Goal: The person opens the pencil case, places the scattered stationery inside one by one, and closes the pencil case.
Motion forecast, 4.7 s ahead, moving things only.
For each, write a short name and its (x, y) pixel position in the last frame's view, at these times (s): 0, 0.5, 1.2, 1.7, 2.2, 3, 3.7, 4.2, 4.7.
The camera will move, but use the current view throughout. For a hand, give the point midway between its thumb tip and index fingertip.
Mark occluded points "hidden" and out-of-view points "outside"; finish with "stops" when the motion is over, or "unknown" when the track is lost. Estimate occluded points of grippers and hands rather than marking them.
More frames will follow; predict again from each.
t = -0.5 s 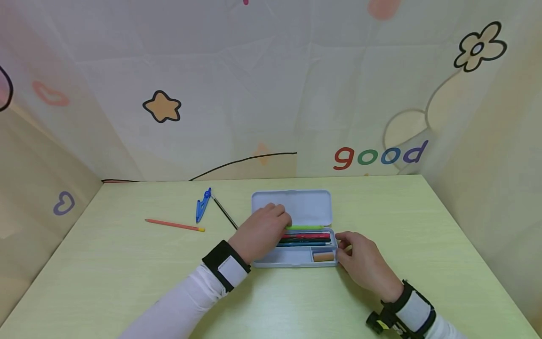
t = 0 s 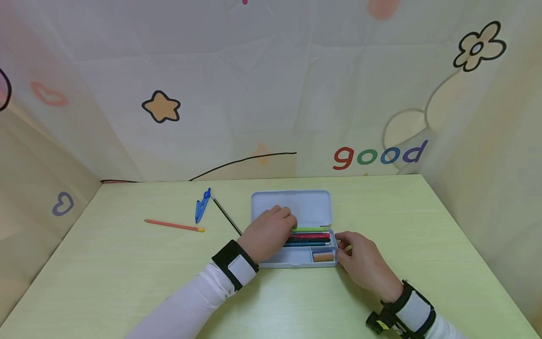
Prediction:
orange pencil with yellow end: (174, 225) (174, 225) (174, 225) (174, 225) (174, 225) (174, 225) (174, 225) (174, 225) (162, 221)
left hand: (294, 227) (297, 227) (298, 228) (298, 229) (295, 226) (260, 216) (210, 216) (193, 222) (187, 223)

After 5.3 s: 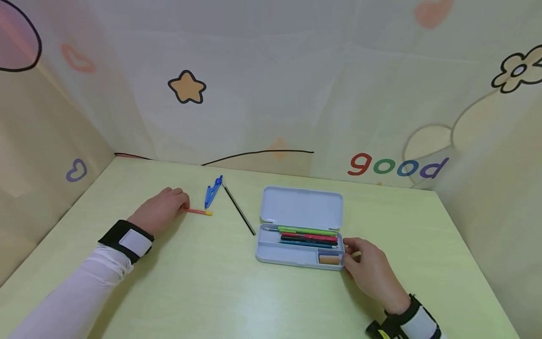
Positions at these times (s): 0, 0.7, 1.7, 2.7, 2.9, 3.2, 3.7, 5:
orange pencil with yellow end: (188, 210) (190, 208) (208, 206) (230, 209) (235, 211) (241, 213) (253, 214) (284, 220)
left hand: (195, 209) (194, 207) (208, 207) (225, 210) (230, 211) (239, 212) (246, 215) (272, 219)

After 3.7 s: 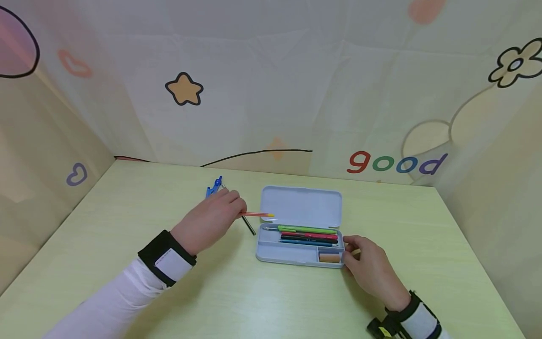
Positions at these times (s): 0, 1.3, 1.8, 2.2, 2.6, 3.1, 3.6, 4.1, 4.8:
orange pencil with yellow end: (246, 214) (277, 218) (288, 220) (295, 222) (302, 224) (308, 227) (312, 228) (313, 230) (313, 234)
left hand: (246, 215) (272, 218) (284, 221) (290, 221) (297, 223) (303, 226) (307, 225) (309, 227) (310, 230)

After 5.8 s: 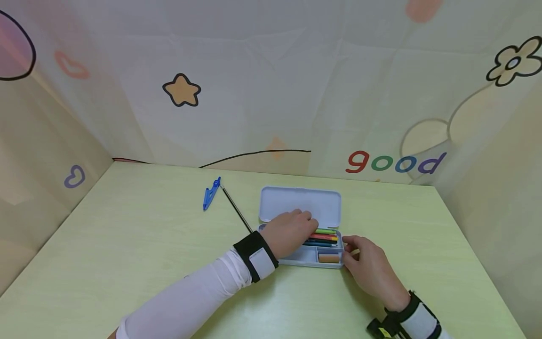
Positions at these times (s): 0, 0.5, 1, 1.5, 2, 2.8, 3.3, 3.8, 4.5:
left hand: (310, 230) (307, 224) (294, 213) (276, 196) (257, 194) (246, 211) stops

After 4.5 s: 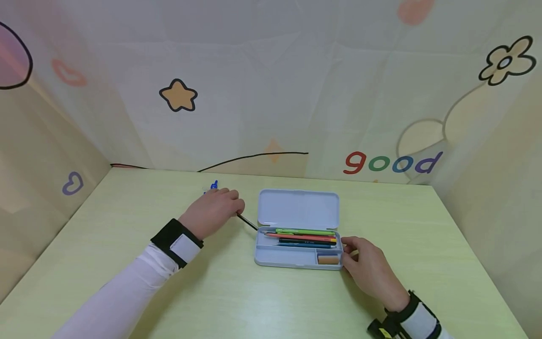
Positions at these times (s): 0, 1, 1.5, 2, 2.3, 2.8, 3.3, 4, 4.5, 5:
black striped pencil: (236, 214) (256, 215) (268, 217) (284, 222) (294, 225) (301, 230) (311, 233) (316, 238) (317, 241) (317, 242)
left hand: (243, 214) (259, 216) (266, 215) (282, 222) (291, 224) (300, 228) (306, 229) (311, 232) (314, 235) (315, 236)

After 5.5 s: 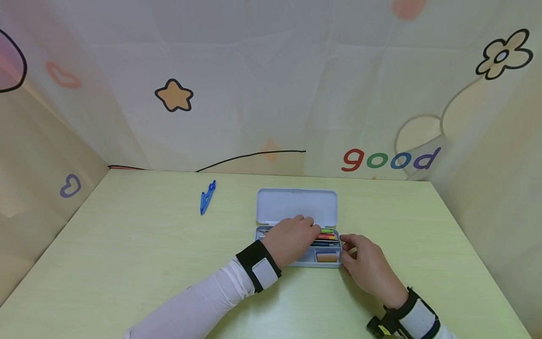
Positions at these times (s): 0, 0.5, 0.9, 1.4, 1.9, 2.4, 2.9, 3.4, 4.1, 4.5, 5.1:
black striped pencil: (314, 241) (314, 241) (298, 241) stops
left hand: (313, 234) (313, 235) (312, 233) (291, 220) (272, 208) (245, 194) (223, 188) (217, 194) (214, 196) stops

